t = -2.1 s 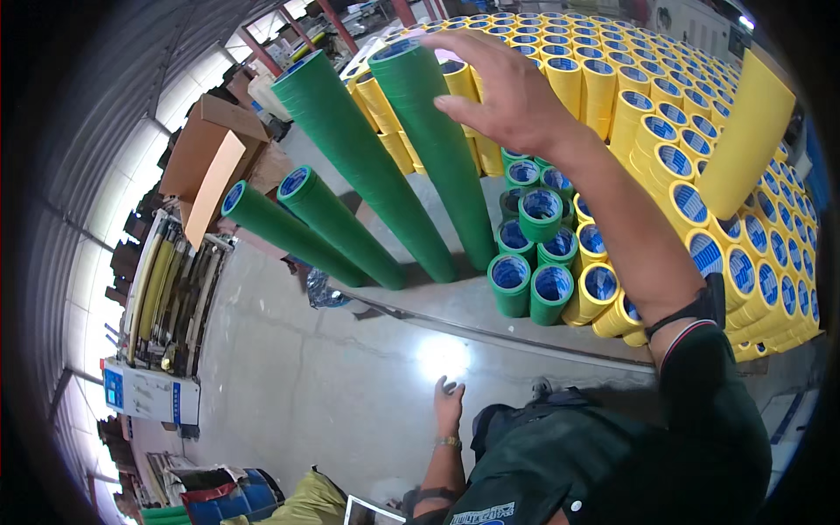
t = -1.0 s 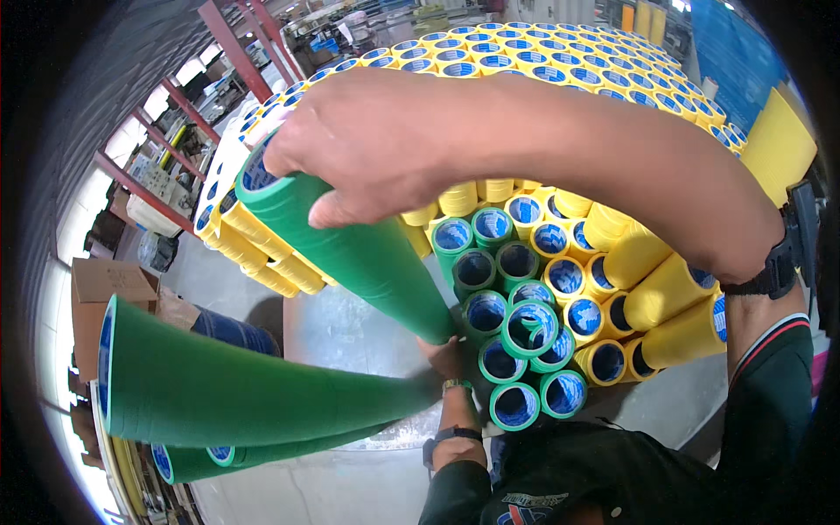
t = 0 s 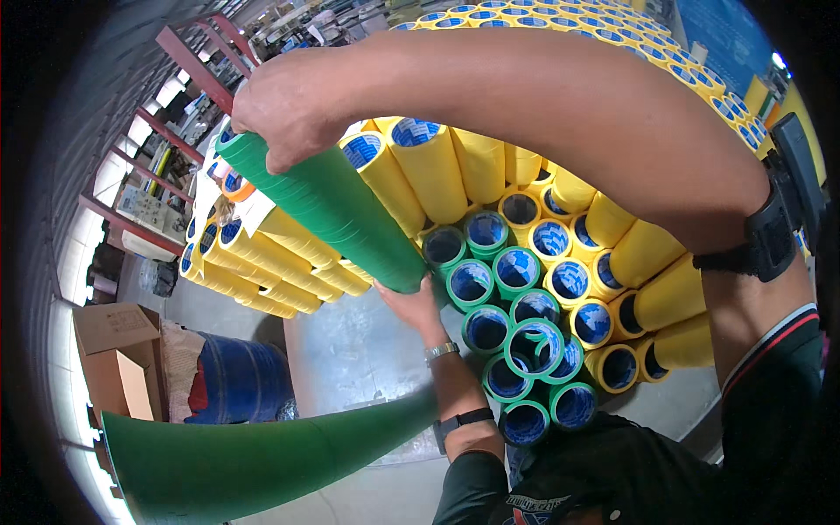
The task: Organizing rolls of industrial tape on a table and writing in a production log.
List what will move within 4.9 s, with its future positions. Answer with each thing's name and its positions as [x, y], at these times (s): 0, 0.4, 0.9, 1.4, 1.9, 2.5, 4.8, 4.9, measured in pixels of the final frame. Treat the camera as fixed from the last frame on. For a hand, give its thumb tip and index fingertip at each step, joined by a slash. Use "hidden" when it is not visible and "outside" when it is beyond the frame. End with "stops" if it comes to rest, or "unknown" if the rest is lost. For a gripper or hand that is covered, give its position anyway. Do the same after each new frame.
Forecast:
stack of green tape rolls: [335, 213] [340, 201] [324, 310] [395, 322] [407, 286] [399, 287] [491, 274] [491, 274]
stack of green tape rolls: [262, 462] [262, 462] [262, 462] [262, 462] [262, 462] [262, 462] [268, 423] [267, 419]
left hand: [426, 274]/[375, 274] [424, 273]/[381, 268] [414, 310]/[374, 320] [462, 345]/[444, 342] [460, 320]/[435, 308] [440, 305]/[387, 285] [444, 403]/[432, 407] [444, 403]/[435, 408]
right hand: [282, 159]/[272, 137] [294, 151]/[282, 125] [289, 269]/[277, 241] [402, 324]/[407, 322] [422, 288]/[422, 285] [417, 281]/[412, 281] [170, 494]/[129, 446] [169, 486]/[128, 434]

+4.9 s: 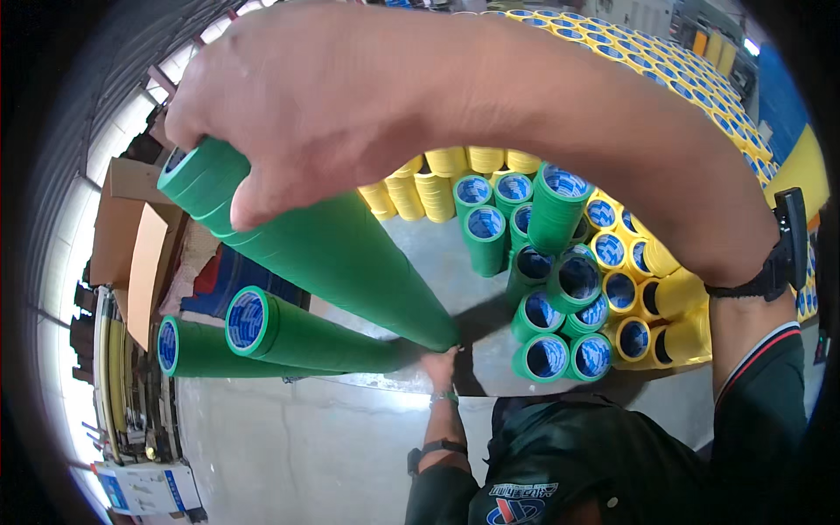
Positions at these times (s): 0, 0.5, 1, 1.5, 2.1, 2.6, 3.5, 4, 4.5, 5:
stack of green tape rolls: [328, 252] [455, 140] [467, 133] [472, 142] [329, 273] [474, 279] [497, 264] [464, 319] [484, 368] [497, 353]
left hand: [459, 341]/[446, 346] [501, 301]/[479, 279] [498, 282]/[466, 247] [488, 274]/[461, 243] [471, 348]/[448, 332] [500, 341]/[483, 322] [491, 317]/[467, 277] [468, 341]/[447, 308] [490, 385]/[485, 369] [486, 371]/[480, 351]
right hand: [237, 203]/[221, 142] [489, 47]/[506, 36] [502, 44]/[489, 2] [498, 48]/[486, 15] [450, 331]/[441, 311] [522, 298]/[514, 292] [522, 266]/[516, 261] [508, 371]/[509, 368] [494, 393]/[496, 391] [503, 378]/[502, 374]

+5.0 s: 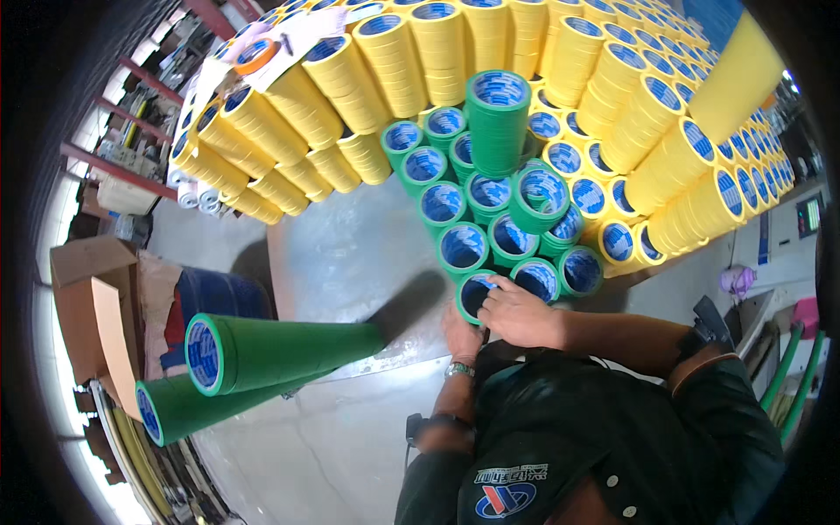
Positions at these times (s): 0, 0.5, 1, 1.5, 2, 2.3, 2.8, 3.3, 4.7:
stack of green tape rolls: [278, 350] [278, 350] [257, 316] [336, 142] [333, 110] [339, 106] [316, 173] [393, 195] [558, 161]
left hand: [475, 321]/[463, 302] [406, 355]/[373, 361] [388, 323]/[363, 319] [406, 213]/[378, 198] [390, 170]/[349, 145] [384, 170]/[349, 142] [381, 221]/[360, 212] [423, 232]/[410, 226] [406, 303]/[383, 287]
right hand: [496, 322]/[493, 319] [371, 351]/[296, 322] [240, 330]/[232, 322] [335, 114]/[331, 113] [347, 87]/[341, 85] [350, 85]/[345, 84] [337, 184]/[337, 181] [403, 210]/[403, 209] [566, 213]/[575, 199]

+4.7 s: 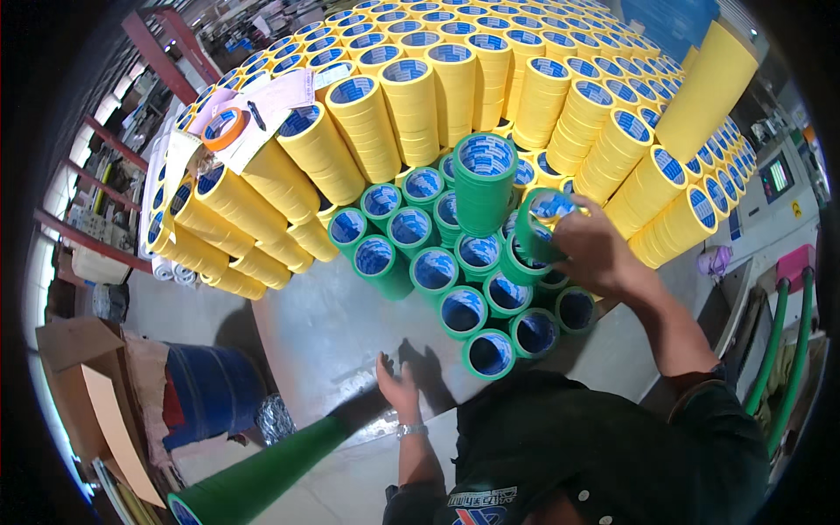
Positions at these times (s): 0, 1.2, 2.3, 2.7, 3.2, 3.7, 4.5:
stack of green tape rolls: [543, 223] [532, 259] stops
stack of green tape rolls: [256, 478] [256, 478] [325, 291] [344, 270] [346, 265] [347, 366] [408, 337]
left hand: [405, 366]/[380, 355] [367, 449]/[348, 453] [393, 347]/[369, 331] [419, 323]/[392, 300] [406, 312]/[372, 284] [408, 375]/[383, 363] [437, 358]/[402, 330]
right hand: [553, 266]/[560, 252] [345, 444]/[289, 406] [311, 334]/[296, 315] [342, 295]/[332, 279] [349, 284]/[342, 263] [384, 421]/[379, 421] [418, 372]/[405, 347]

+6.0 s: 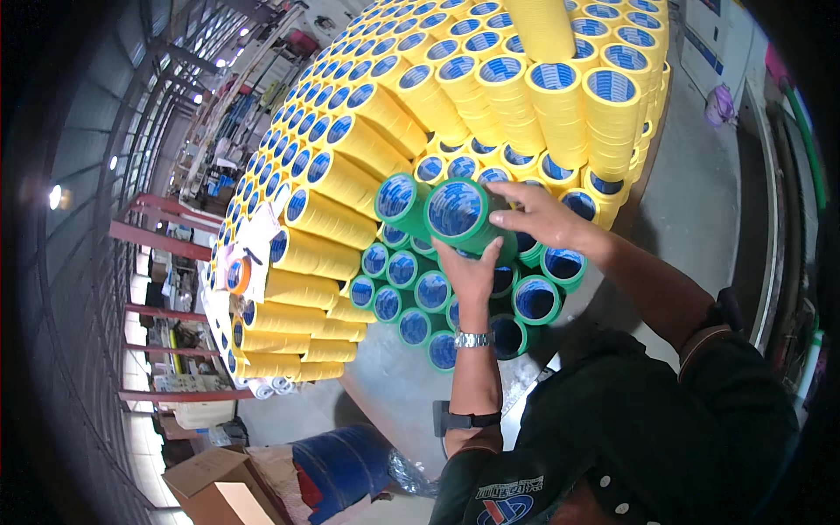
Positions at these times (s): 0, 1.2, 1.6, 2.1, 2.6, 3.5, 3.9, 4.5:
stack of green tape rolls: [466, 217] [469, 210] [379, 306] [375, 401] [480, 397] [488, 373] stops
single thin green tape roll: hidden hidden hidden hidden [466, 274] [470, 270] [395, 207] [395, 190]
left hand: [502, 240]/[446, 217] [513, 258]/[465, 232] [459, 307]/[408, 296] [458, 379]/[412, 382] [521, 385]/[508, 384] [517, 375]/[496, 368] [450, 415]/[427, 416] [425, 365]/[399, 361]
right hand: [494, 217]/[485, 188] [501, 226]/[487, 213] [438, 329]/[418, 326] [433, 401]/[417, 402] [516, 399]/[511, 399] [495, 284]/[481, 279] [423, 242]/[414, 235] [411, 213]/[407, 205]

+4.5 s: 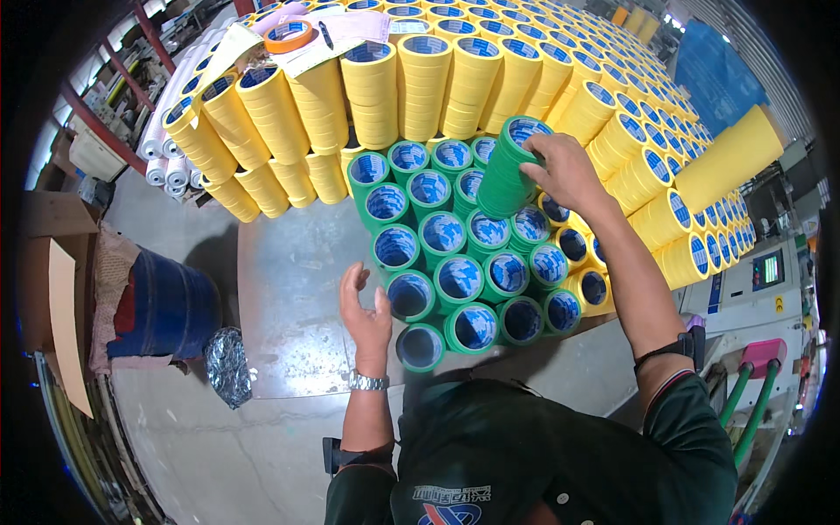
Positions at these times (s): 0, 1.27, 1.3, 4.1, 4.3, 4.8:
left hand: [376, 291]/[360, 264] [403, 371]/[377, 343] [411, 373]/[384, 342] [540, 347]/[545, 343] [577, 345]/[585, 348] [603, 374]/[604, 374]
right hand: [530, 166]/[533, 157] [441, 365]/[443, 365] [442, 365]/[443, 365] [555, 463]/[551, 462] [567, 465]/[562, 464] [570, 479]/[564, 479]

